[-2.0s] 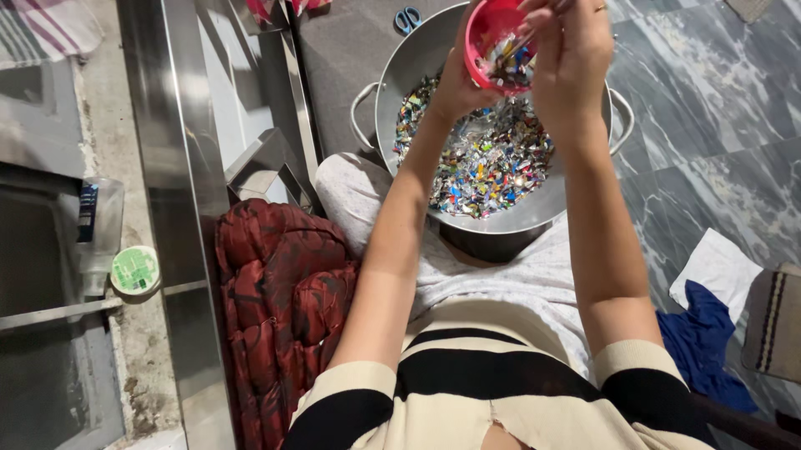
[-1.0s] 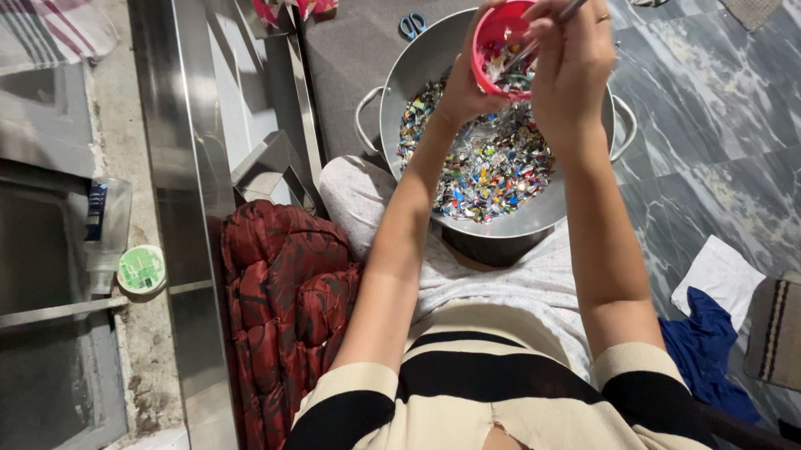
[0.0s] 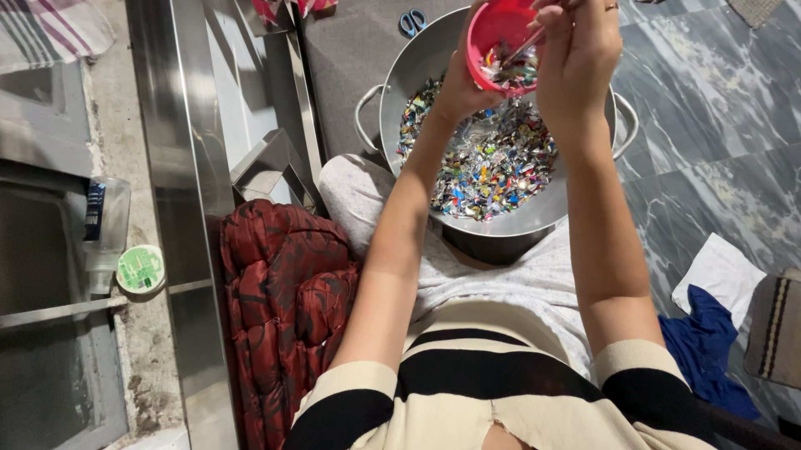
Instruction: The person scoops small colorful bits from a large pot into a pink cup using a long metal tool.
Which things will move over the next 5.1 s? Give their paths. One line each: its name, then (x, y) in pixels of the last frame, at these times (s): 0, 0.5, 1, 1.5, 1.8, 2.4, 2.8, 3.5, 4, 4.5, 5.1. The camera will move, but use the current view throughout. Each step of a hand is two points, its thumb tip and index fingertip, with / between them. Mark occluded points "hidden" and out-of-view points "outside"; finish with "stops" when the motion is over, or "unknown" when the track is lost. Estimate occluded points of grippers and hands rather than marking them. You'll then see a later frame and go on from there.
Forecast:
pink plastic funnel cup: (504, 46) (503, 47) (504, 48) (513, 43) (520, 51) (521, 57) (517, 54) (496, 56) (506, 55) (508, 55) (519, 56)
long metal rod: (541, 34) (538, 33) (578, 3) outside outside outside outside outside outside outside (680, 2)
left hand: (510, 98)/(482, 3) (505, 102)/(484, 4) (515, 104)/(492, 3) (514, 103)/outside (507, 104)/outside (510, 108)/(507, 2) stops
right hand: (565, 4)/(560, 8) (552, 3)/(548, 11) (554, 13)/(548, 3) (549, 25)/(552, 17) (582, 27)/(600, 12) (591, 12)/outside (586, 17)/outside (528, 38)/(533, 21) (543, 30)/(548, 18) (559, 25)/(562, 15) (589, 27)/(601, 13)

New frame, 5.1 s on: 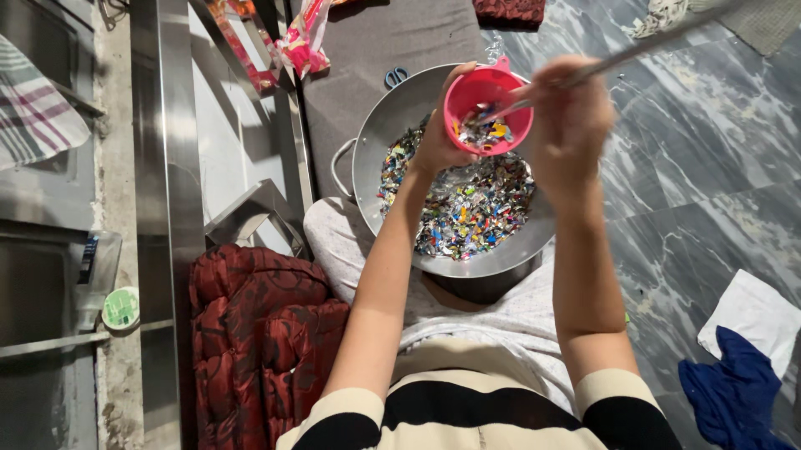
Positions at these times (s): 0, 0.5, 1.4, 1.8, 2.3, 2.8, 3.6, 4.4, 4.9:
pink plastic funnel cup: (487, 111) (485, 110) (479, 110) (472, 111) (472, 110) (466, 106) (471, 108) (477, 107) (481, 109)
long metal rod: (607, 64) (613, 63) (569, 58) (540, 56) (557, 58) (546, 57) (561, 55) (592, 54) (600, 55)
left hand: (481, 163)/(470, 66) (480, 160)/(467, 65) (479, 159)/(467, 64) (478, 164)/(465, 66) (474, 162)/(461, 65) (465, 160)/(457, 64) (470, 160)/(458, 65) (479, 152)/(460, 65) (478, 159)/(462, 67)
right hand: (533, 89)/(539, 78) (541, 89)/(543, 78) (511, 86)/(513, 79) (497, 93)/(496, 86) (506, 86)/(507, 79) (496, 91)/(495, 84) (503, 83)/(501, 75) (526, 80)/(528, 67) (532, 74)/(535, 62)

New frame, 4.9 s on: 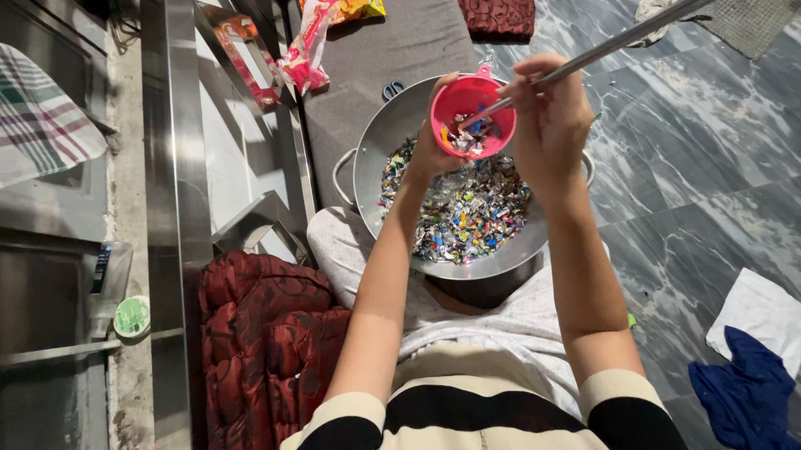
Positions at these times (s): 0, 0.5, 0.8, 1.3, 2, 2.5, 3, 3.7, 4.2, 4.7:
pink plastic funnel cup: (473, 116) (472, 116) (463, 116) (463, 118) (466, 116) (468, 116) (466, 115) (453, 116) (455, 115) (460, 114)
long metal rod: (582, 60) (574, 62) (523, 55) (514, 58) (557, 70) (540, 66) (532, 73) (453, 77) (462, 77) (483, 84)
right hand: (518, 80)/(520, 69) (519, 81)/(521, 73) (484, 93)/(484, 86) (487, 97)/(485, 87) (518, 89)/(520, 84) (507, 79)/(509, 74) (500, 88)/(501, 79) (463, 102)/(464, 91) (477, 99)/(474, 91) (484, 95)/(484, 87)

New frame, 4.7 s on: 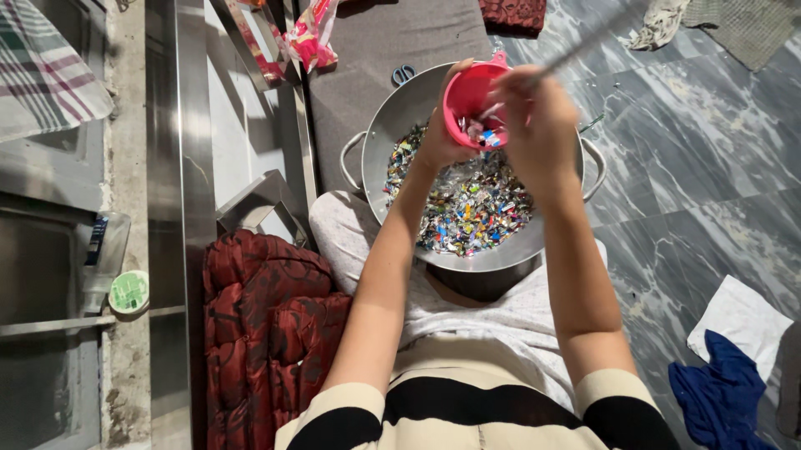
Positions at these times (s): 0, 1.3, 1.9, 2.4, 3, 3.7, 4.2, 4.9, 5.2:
pink plastic funnel cup: (477, 106) (475, 134) (479, 131) (494, 137) (506, 183) (498, 136) (502, 102) (470, 75) (450, 88)
long metal rod: (563, 58) (512, 205) (506, 17) stops
handful of colorful wrapper bits: hidden hidden hidden hidden hidden (556, 153) (511, 81) (477, 17) (454, 27)
left hand: (480, 158)/(467, 64) (470, 177)/(450, 123) (469, 181)/(454, 121) (497, 189)/(472, 100) (493, 174)/(487, 142) (503, 183)/(473, 97) (512, 148)/(483, 67) (481, 129)/(459, 30) (454, 102)/(434, 66)
right hand: (507, 88)/(509, 79) (500, 220)/(510, 208) (486, 198)/(487, 188) (468, 234)/(486, 216) (465, 246)/(458, 220) (531, 165)/(542, 143) (510, 97)/(510, 66) (493, 35)/outside (472, 55)/(452, 39)

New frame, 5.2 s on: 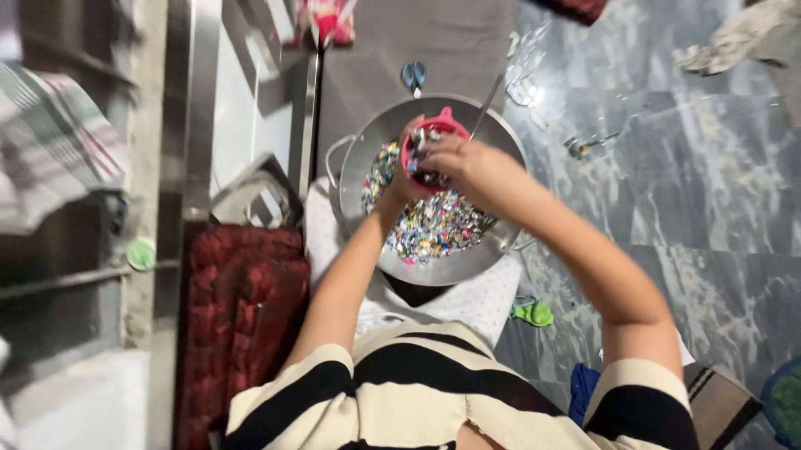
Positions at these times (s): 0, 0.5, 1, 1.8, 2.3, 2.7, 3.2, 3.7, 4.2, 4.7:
pink plastic funnel cup: (433, 150) (450, 156) (464, 165) (463, 129) (453, 130) (447, 125) (462, 137) (432, 100) (433, 133) (448, 140)
large two-handled metal pot: (434, 190) (434, 190) (434, 190) (434, 190) (418, 172) (404, 161) (422, 178) (419, 159) (428, 177) (444, 183)
handful of colorful wrapper bits: (428, 150) (441, 152) (459, 151) hidden hidden hidden hidden hidden hidden hidden
left hand: (433, 173)/(422, 118) (459, 194)/(431, 126) (474, 205)/(446, 136) (467, 178)/(438, 98) (458, 177)/(434, 95) (456, 170)/(426, 94) (467, 177)/(444, 102) (447, 136)/(404, 69) (447, 165)/(403, 101) (459, 178)/(422, 109)
right hand: (442, 175)/(424, 163) (466, 155)/(449, 146) (465, 160)/(462, 155) (454, 219)/(456, 207) (405, 269)/(407, 268) (414, 270)/(429, 267) (422, 272)/(428, 266) (414, 253)/(429, 249) (406, 263)/(423, 260) (406, 257)/(423, 257)

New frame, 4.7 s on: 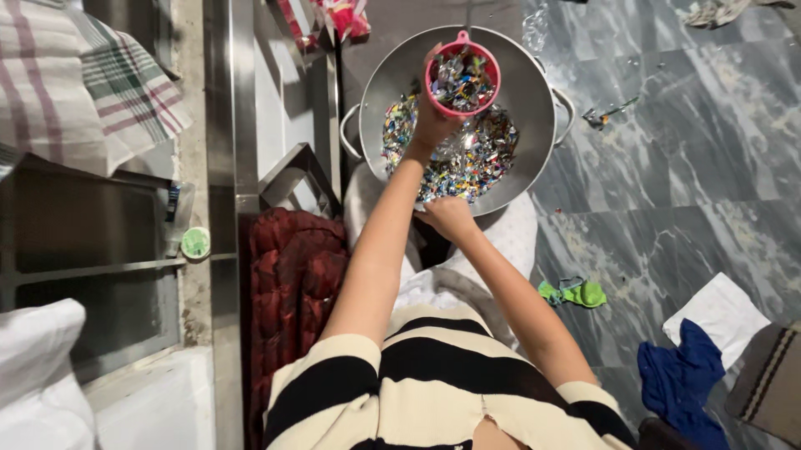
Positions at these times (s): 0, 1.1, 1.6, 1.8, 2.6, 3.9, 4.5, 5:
pink plastic funnel cup: (462, 79) (453, 85) (457, 80) (453, 76) (450, 72) (435, 71) (442, 76) (448, 77)
long metal rod: (468, 15) (468, 15) (468, 15) (468, 15) (468, 15) (472, 13) (480, 28) (480, 20)
large two-handled metal pot: (457, 122) (445, 100) stops
handful of colorful wrapper bits: hidden hidden (526, 86) (510, 49) (456, 68) hidden hidden hidden
left hand: (472, 116)/(438, 49) (455, 129)/(434, 53) (461, 126)/(436, 46) (459, 124)/(432, 41) (448, 118)/(432, 40) (448, 114)/(428, 39) (454, 121)/(430, 40) (457, 121)/(433, 40)
right hand: (417, 215)/(434, 216) (478, 169)/(476, 147) (514, 108)/(517, 80) (498, 66)/(508, 27) (535, 54)/(535, 48) (438, 44)/(438, 28) (450, 38)/(447, 34) (454, 29)/(459, 18)

